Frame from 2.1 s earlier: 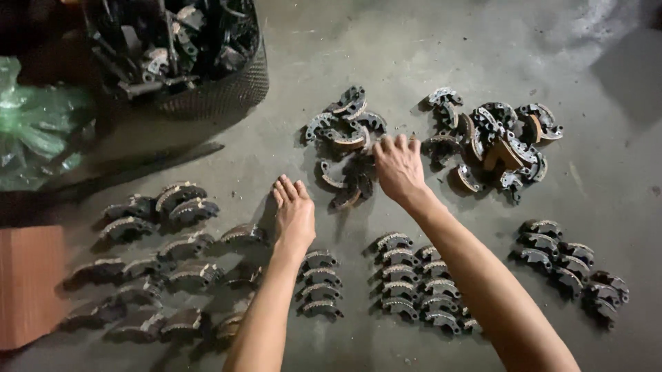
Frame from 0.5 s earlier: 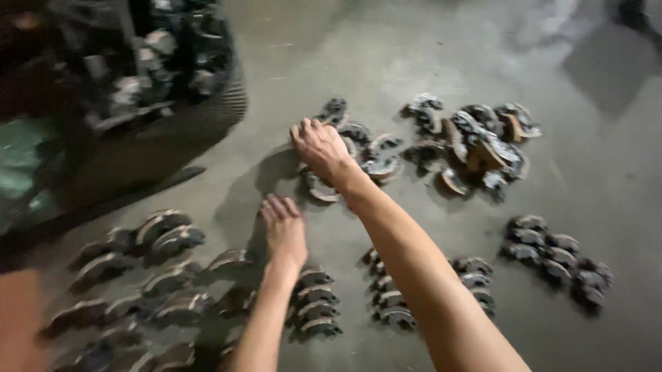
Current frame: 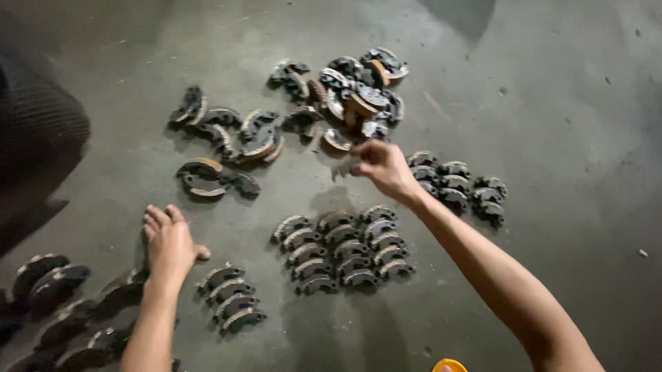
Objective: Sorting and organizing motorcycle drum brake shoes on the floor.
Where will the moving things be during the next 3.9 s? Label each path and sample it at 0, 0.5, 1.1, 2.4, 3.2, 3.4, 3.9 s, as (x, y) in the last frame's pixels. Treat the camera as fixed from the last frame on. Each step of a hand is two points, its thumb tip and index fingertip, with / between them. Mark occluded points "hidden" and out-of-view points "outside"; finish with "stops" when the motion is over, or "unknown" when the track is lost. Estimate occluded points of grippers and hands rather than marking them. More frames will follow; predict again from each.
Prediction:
curved dark brake shoe: (346, 165) (359, 206) stops
curved dark brake shoe: (186, 104) (186, 104) (227, 113) (201, 269) stops
curved dark brake shoe: hidden hidden (199, 138) (207, 149) (299, 192) (322, 199) (314, 217)
left hand: (207, 256)/(170, 209) (205, 259)/(165, 216) (202, 250)/(172, 215) (170, 230)/(164, 212) (176, 234)/(166, 216) (181, 234)/(164, 217) (169, 238)/(161, 218)
right hand: (354, 172)/(347, 155) (286, 144)/(279, 135) (234, 95)/(228, 90) (213, 145)/(223, 136) (301, 200)/(297, 179) (338, 197)/(329, 178) (227, 128)/(225, 105)

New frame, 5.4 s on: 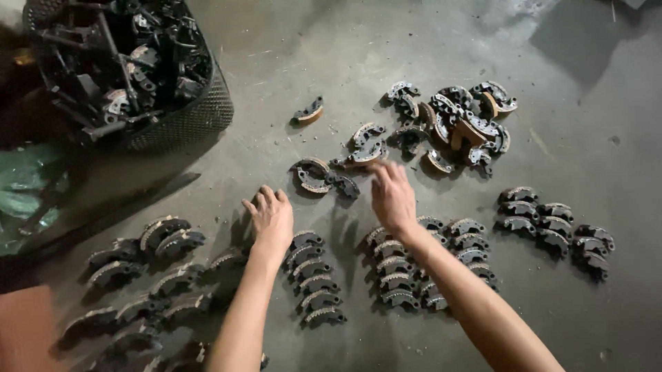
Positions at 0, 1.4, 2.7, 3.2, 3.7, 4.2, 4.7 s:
left hand: (282, 211)/(275, 199) (283, 206)/(277, 191) (386, 237)/(368, 244) (468, 285)/(497, 245) (447, 293)/(464, 249) (437, 298)/(449, 254) (428, 299)/(447, 252)
right hand: (376, 181)/(368, 170) (319, 163)/(315, 148) (471, 298)/(475, 284) (593, 308)/(596, 301) (600, 280)/(612, 271) (583, 272)/(592, 266) (580, 271)/(592, 267)

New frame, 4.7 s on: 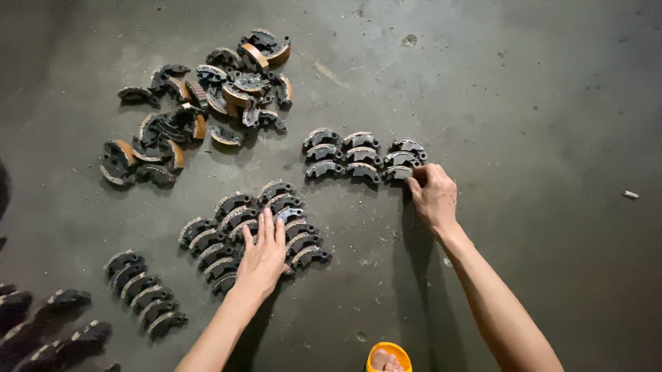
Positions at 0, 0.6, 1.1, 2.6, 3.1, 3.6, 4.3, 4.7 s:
curved dark brake shoe: (275, 190) (275, 190) (275, 190) (274, 205) (270, 196) (271, 221) (273, 211) (170, 253)
curved dark brake shoe: (195, 228) (195, 228) (195, 228) (195, 228) (195, 228) (195, 228) (195, 228) (186, 253)
left hand: (282, 269)/(278, 221) (284, 269)/(278, 223) (286, 272)/(279, 224) (188, 316)/(182, 293) (213, 292)/(211, 279) (216, 301)/(212, 287) (174, 302)/(169, 293) (155, 309)/(150, 301)
right hand: (410, 181)/(418, 172) (405, 182)/(414, 174) (404, 181)/(413, 173) (293, 201)/(283, 186) (288, 204)/(282, 187) (286, 232)/(281, 215) (293, 214)/(280, 201) (184, 245)/(179, 239)

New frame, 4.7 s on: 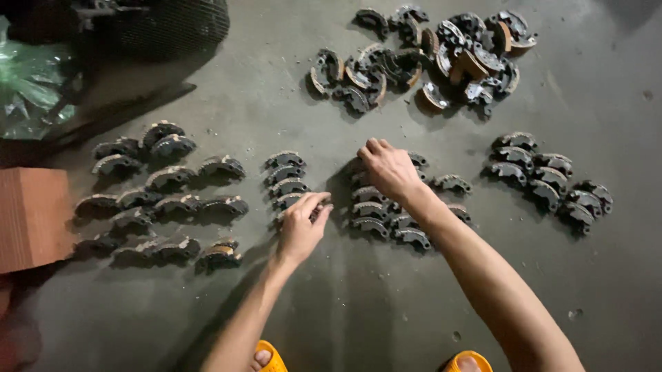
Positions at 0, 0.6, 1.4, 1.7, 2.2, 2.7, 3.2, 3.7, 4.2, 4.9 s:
curved dark brake shoe: (359, 165) (358, 146) (382, 207) (361, 215) (357, 217) (506, 182) (601, 150) (606, 156) (633, 153) (633, 153)
left hand: (331, 208)/(331, 198) (320, 201)/(319, 192) (364, 213)/(360, 207) (381, 230)/(367, 204) (371, 247)/(361, 203) (501, 228)/(469, 165) (453, 201)/(448, 183) (409, 177)/(404, 164) (394, 193)/(405, 175) (362, 245)/(366, 218)
right hand: (367, 165)/(368, 157) (358, 163)/(364, 148) (372, 223)/(371, 193) (376, 219)/(369, 200) (406, 256)/(410, 197) (513, 183)/(510, 166) (624, 148)/(620, 129) (623, 159)/(626, 138) (604, 151)/(584, 155) (480, 191)/(482, 171)

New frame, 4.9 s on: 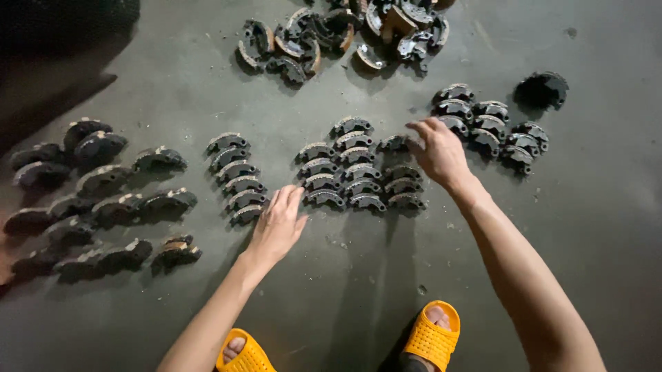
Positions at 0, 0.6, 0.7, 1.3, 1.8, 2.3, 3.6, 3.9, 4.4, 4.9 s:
curved dark brake shoe: (394, 145) (430, 117) (438, 128) (447, 130) (355, 192) (354, 190) (390, 111) stops
left hand: (304, 218)/(303, 190) (312, 207)/(308, 196) (311, 208)/(307, 197) (310, 208)/(306, 200) (311, 210)/(307, 197) (306, 210)/(304, 197) (321, 211)/(314, 199) stops
right hand: (409, 147)/(408, 128) (434, 132)/(441, 124) (447, 131)/(456, 125) (457, 142)/(466, 137) (368, 191)/(367, 184) (371, 192)/(362, 180) (401, 127)/(404, 90) (454, 162)/(453, 153) (406, 204)/(405, 197) (374, 222)/(371, 205)

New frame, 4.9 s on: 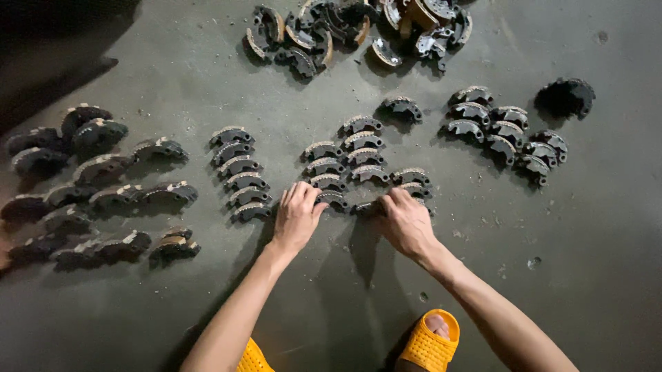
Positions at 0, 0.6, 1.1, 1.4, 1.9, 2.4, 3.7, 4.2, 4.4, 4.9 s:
curved dark brake shoe: (369, 209) (386, 205) (325, 178) (325, 179) (282, 208) (345, 246) (316, 192) (271, 114) (268, 112) (282, 118)
left hand: (325, 205)/(319, 194) (319, 206)/(309, 187) (316, 210)/(308, 200) (326, 212)/(314, 197) (305, 208)/(301, 193) (328, 206)/(320, 185) (284, 197)/(298, 178) (274, 176)/(276, 167) (289, 179)/(290, 172) (313, 183)/(305, 166)
right hand: (385, 219)/(382, 202) (391, 216)/(395, 203) (343, 180)/(338, 169) (337, 176)/(336, 172) (293, 221)/(292, 199) (362, 241)/(354, 236) (326, 193)/(322, 185) (281, 111)/(279, 113) (282, 110)/(277, 106) (374, 175)/(365, 162)

